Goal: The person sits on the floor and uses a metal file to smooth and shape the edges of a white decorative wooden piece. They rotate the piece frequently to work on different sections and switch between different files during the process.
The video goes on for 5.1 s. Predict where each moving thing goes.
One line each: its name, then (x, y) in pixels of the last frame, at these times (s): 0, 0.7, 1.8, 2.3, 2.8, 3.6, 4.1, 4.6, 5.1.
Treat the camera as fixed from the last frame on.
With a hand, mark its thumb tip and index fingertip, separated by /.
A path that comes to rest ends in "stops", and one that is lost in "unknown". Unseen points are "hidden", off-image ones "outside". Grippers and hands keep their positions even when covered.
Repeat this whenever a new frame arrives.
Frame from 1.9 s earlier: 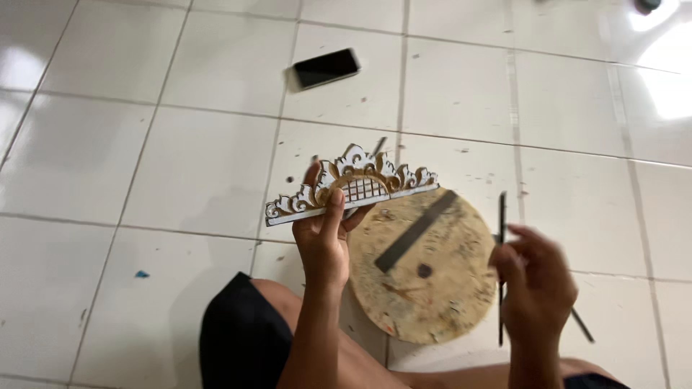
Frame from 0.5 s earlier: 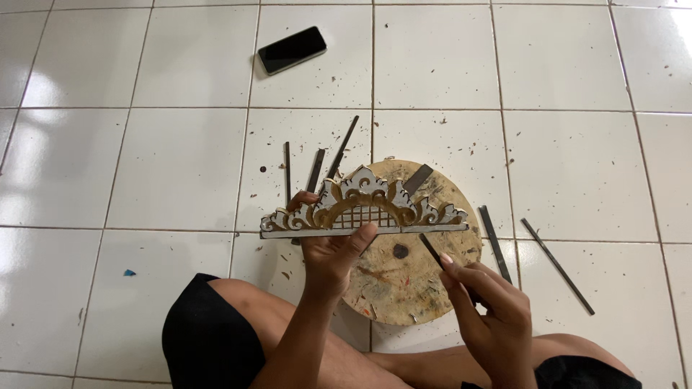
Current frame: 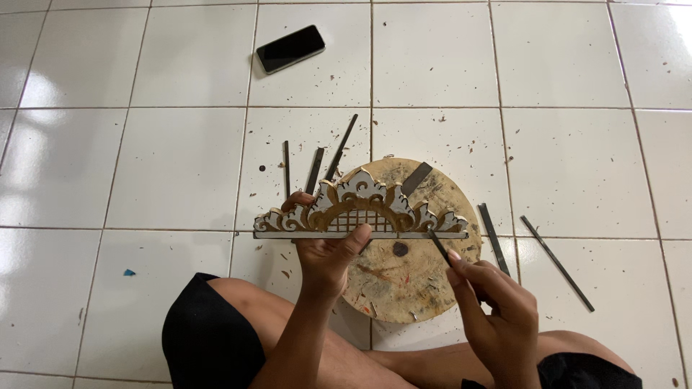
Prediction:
white carved wooden ornament: (360, 212) (353, 214) (381, 230) (403, 258) (405, 262) (413, 269) (418, 263) (416, 261) (413, 252)
thin dark metal file: (467, 283) (480, 275) (453, 279) (444, 280) (439, 277) (455, 301) (456, 299) (451, 300) (422, 306)
left hand: (365, 231)/(315, 201) (358, 232)/(305, 209) (387, 248)/(378, 232) (409, 258)/(396, 211) (409, 258)/(394, 208) (419, 269)/(416, 234) (420, 276)/(417, 251) (418, 279)/(410, 253) (403, 269)/(399, 258)
right hand: (451, 274)/(447, 266) (465, 272)/(461, 265) (439, 269)/(438, 264) (432, 275)/(428, 266) (429, 277)/(426, 270) (434, 295)/(437, 302) (439, 304)/(440, 313) (439, 308)/(441, 319) (410, 308)/(410, 303)

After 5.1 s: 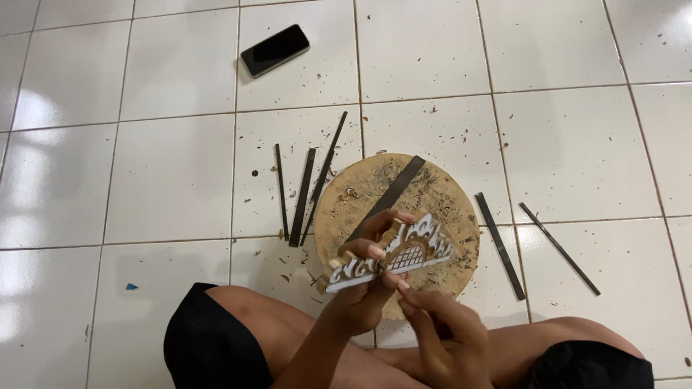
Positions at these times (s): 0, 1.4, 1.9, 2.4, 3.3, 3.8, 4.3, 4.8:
white carved wooden ornament: (398, 253) (383, 251) (373, 253) (380, 255) (443, 250) (436, 209) (402, 184) (418, 195)
thin dark metal file: (416, 305) (383, 295) (384, 305) (386, 306) (458, 304) (493, 234) (435, 274) (437, 278)
left hand: (389, 270)/(384, 260) (375, 278)/(364, 269) (367, 284)/(356, 274) (376, 290)/(369, 282) (403, 287)/(408, 253) (412, 257)/(424, 232) (395, 245)/(405, 240) (403, 256)/(405, 236)
right hand: (405, 307)/(404, 302) (386, 314)/(385, 315) (383, 310)/(387, 320) (388, 317)/(392, 326) (464, 256)/(471, 286) (488, 241)/(485, 210) (426, 274)/(416, 268) (430, 274)/(418, 270)

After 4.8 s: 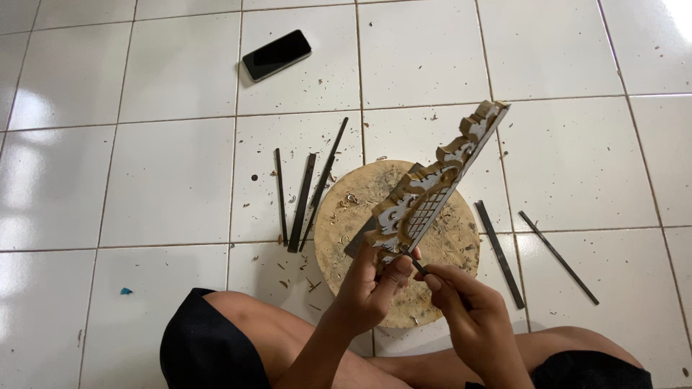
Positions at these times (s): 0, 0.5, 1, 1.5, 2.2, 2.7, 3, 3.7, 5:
white carved wooden ornament: (422, 202) (406, 203) (416, 204) (425, 209) (414, 201) (414, 210) (406, 206) (389, 205) (391, 209)
thin dark metal file: (439, 285) (436, 288) (428, 284) (429, 285) (428, 282) (419, 282) (409, 291) (404, 294) (421, 283)
left hand: (406, 263)/(408, 243) (402, 265)/(396, 232) (403, 263)/(404, 249) (403, 266)/(400, 249) (402, 259)/(400, 244) (403, 265)/(414, 260) (397, 266)/(416, 259) (392, 266)/(409, 246) (389, 265)/(416, 256)
right hand: (432, 282)/(420, 277) (424, 285)/(416, 271) (427, 284)/(413, 290) (429, 286)/(417, 291) (424, 282)/(414, 277) (421, 283)/(417, 297) (410, 287)/(411, 307) (405, 286)/(410, 313) (427, 286)/(424, 311)

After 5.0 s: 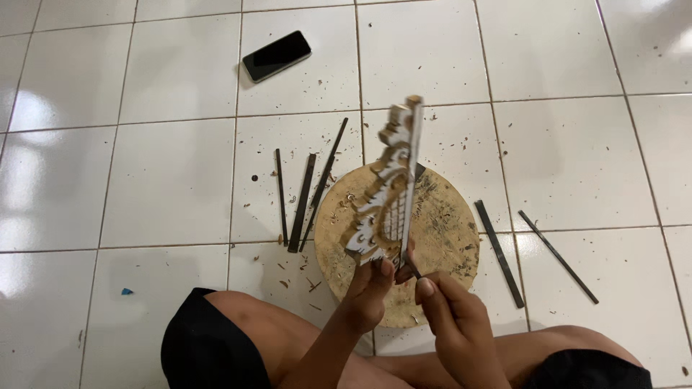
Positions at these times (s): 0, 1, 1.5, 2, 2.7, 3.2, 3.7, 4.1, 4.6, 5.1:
white carved wooden ornament: (389, 207) (383, 226) (380, 226) (388, 233) (375, 220) (383, 219) (382, 202) (408, 209) (445, 241) (435, 223)
thin dark metal file: (419, 281) (414, 309) (409, 296) (406, 290) (403, 283) (403, 280) (415, 274) (429, 265) (488, 273) (503, 269)
left hand: (388, 263)/(415, 254) (396, 278)/(417, 258) (389, 274)/(409, 267) (393, 282)/(391, 260) (392, 269)/(409, 273) (397, 270)/(409, 279) (391, 254)/(401, 258) (381, 243)/(392, 276) (418, 259)/(423, 268) (377, 235)/(373, 220)
right hand: (426, 284)/(423, 309) (409, 291)/(419, 320) (406, 291)/(419, 321) (407, 290)/(411, 318) (406, 287)/(412, 317) (409, 286)/(414, 315) (416, 272)/(416, 301) (428, 263)/(429, 292) (491, 240)/(487, 246) (501, 236)/(517, 269)

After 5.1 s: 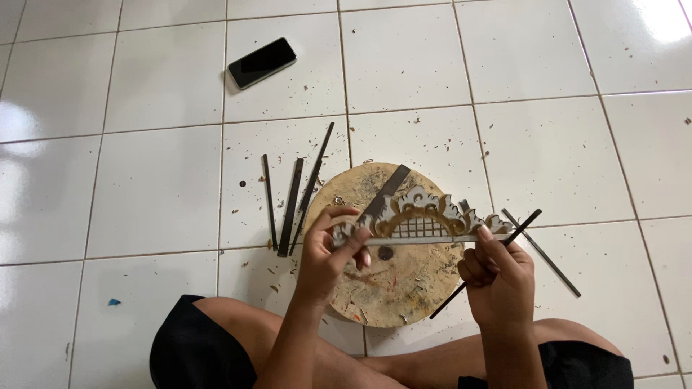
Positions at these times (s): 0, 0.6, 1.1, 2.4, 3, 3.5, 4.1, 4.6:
white carved wooden ornament: (419, 221) (369, 230) (380, 247) (378, 247) (374, 240) stops
thin dark metal file: (486, 264) (444, 274) (461, 258) (458, 268) (431, 283) (424, 291) stops
left hand: (364, 236)/(360, 221) (377, 239)/(380, 227) (404, 256)/(406, 227) (402, 253)/(406, 240) (390, 247)/(392, 235) (387, 244)/(393, 239) (382, 237)/(385, 239) (388, 241)/(389, 231)
right hand: (483, 232)/(499, 263) (427, 246)/(432, 254) (429, 247)/(434, 257) (443, 245)/(442, 263) (426, 251)/(404, 258) (410, 260)/(392, 268) (411, 258)/(397, 254) (408, 265)/(407, 247)

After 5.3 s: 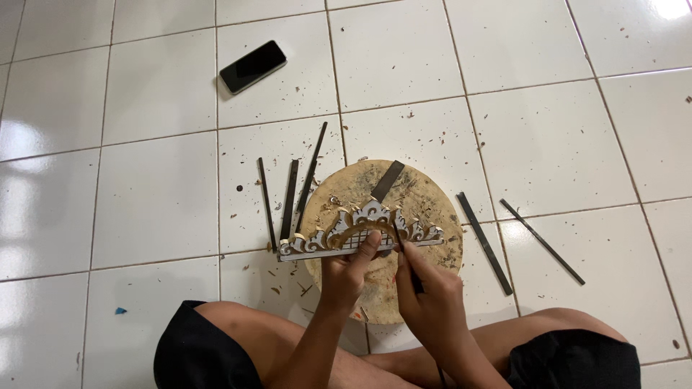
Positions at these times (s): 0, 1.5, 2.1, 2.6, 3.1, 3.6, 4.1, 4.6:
thin dark metal file: (418, 290) (445, 285) (413, 287) (431, 292) (416, 289) (413, 291) (433, 287) (408, 295)
left hand: (377, 235)/(380, 232) (384, 243)/(388, 240) (377, 238)/(377, 233) (379, 240)/(376, 234) (372, 239)/(362, 227) (379, 242)/(378, 235) (381, 243)/(377, 234) (367, 238)/(363, 228)
right hand: (401, 262)/(393, 243) (431, 252)/(430, 235) (396, 258)/(392, 255) (414, 251)/(404, 256) (392, 264)/(390, 258) (395, 263)/(394, 255) (415, 256)/(406, 256) (396, 259)/(396, 266)

